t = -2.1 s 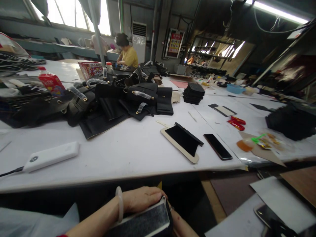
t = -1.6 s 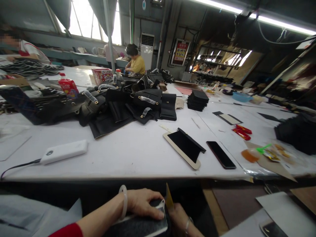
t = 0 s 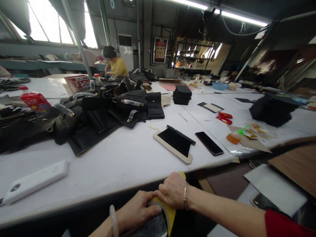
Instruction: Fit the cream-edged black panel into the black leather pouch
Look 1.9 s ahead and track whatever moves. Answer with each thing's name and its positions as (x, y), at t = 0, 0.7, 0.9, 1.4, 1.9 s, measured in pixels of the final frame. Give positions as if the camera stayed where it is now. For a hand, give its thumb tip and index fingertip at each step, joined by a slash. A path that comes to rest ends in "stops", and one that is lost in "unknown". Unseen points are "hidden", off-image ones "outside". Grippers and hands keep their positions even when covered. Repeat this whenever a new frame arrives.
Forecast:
yellow forked scraper tool: (169, 209) (168, 224) (167, 231) (174, 209) (168, 193)
cream-edged black panel: (152, 228) outside outside (137, 235) (142, 233)
black leather pouch: (164, 221) outside outside (126, 227) (125, 231)
left hand: (158, 213)/(165, 211) (161, 216)/(164, 219) (156, 204)/(158, 220) (154, 209)/(158, 214) (156, 209)/(158, 215)
right hand: (154, 191)/(166, 194) (156, 200)/(166, 207) (155, 203)/(165, 211) (171, 194)/(173, 213) (160, 202)/(158, 197)

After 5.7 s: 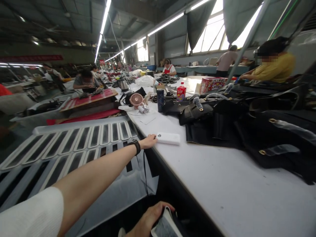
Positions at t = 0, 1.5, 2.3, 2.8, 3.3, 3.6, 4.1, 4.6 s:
yellow forked scraper tool: hidden (181, 215) (180, 199) (184, 206) (188, 214) (180, 211) (177, 206) (177, 210)
cream-edged black panel: (165, 228) (165, 223) (165, 221) (166, 220) (166, 220) (166, 225) (167, 218) (167, 219)
black leather pouch: (178, 225) (174, 218) (178, 218) (180, 219) (180, 219) (180, 224) (163, 230) (162, 232)
left hand: (160, 140)/(158, 137) (160, 205)/(161, 185) (157, 175)/(154, 174) unknown
right hand: (157, 210)/(162, 191) (172, 187)/(180, 200) (180, 190)/(187, 202) unknown

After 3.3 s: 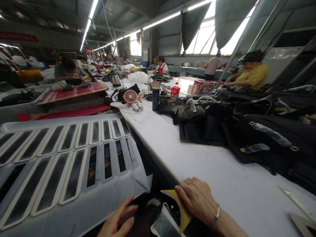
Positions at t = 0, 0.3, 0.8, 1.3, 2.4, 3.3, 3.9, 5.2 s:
yellow forked scraper tool: (183, 209) (177, 207) (173, 202) (174, 206) (173, 216) (179, 234) (176, 203) (190, 210)
cream-edged black panel: (165, 225) (165, 222) (166, 217) (166, 220) (164, 233) (165, 235) (167, 236) outside
black leather pouch: (174, 214) (174, 218) (158, 226) (158, 229) outside (148, 229) (150, 228) (173, 225)
left hand: (136, 212)/(139, 193) (161, 207)/(157, 181) (159, 209)/(160, 209) (160, 211)/(161, 213) (155, 211)/(161, 207) (161, 207)/(168, 207) (164, 209)/(170, 205) (164, 203)/(170, 207)
right hand: (177, 186)/(182, 197) (164, 185)/(173, 192) (155, 189)/(167, 190) (155, 189)/(167, 192) (159, 192)/(168, 200) (171, 198)/(178, 220) (167, 211)/(165, 207) (186, 216)/(192, 213)

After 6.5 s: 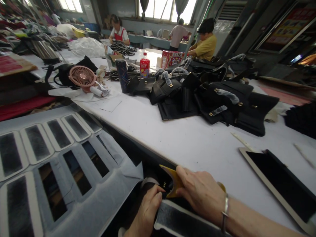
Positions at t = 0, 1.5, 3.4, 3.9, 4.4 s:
yellow forked scraper tool: (177, 182) hidden hidden hidden (240, 175)
cream-edged black panel: hidden (193, 216) (178, 223) (170, 208) (175, 207)
black leather pouch: hidden (193, 199) (185, 205) (178, 193) (187, 196)

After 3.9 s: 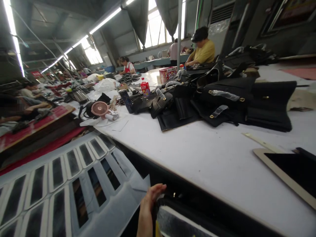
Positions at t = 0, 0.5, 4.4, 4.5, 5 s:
cream-edged black panel: (183, 227) (188, 227) (184, 221) (179, 221) (181, 226)
black leather pouch: (190, 209) (200, 213) (165, 211) (163, 215) (168, 219)
left hand: (148, 187)/(161, 186) (162, 196)/(171, 206) outside/(166, 206) outside/(165, 204) outside/(165, 206)

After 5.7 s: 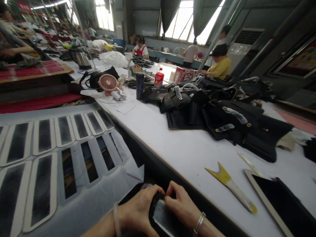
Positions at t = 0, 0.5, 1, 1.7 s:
left hand: outside/(165, 201) outside/(165, 200) outside/(166, 197) (157, 204)/(166, 205)

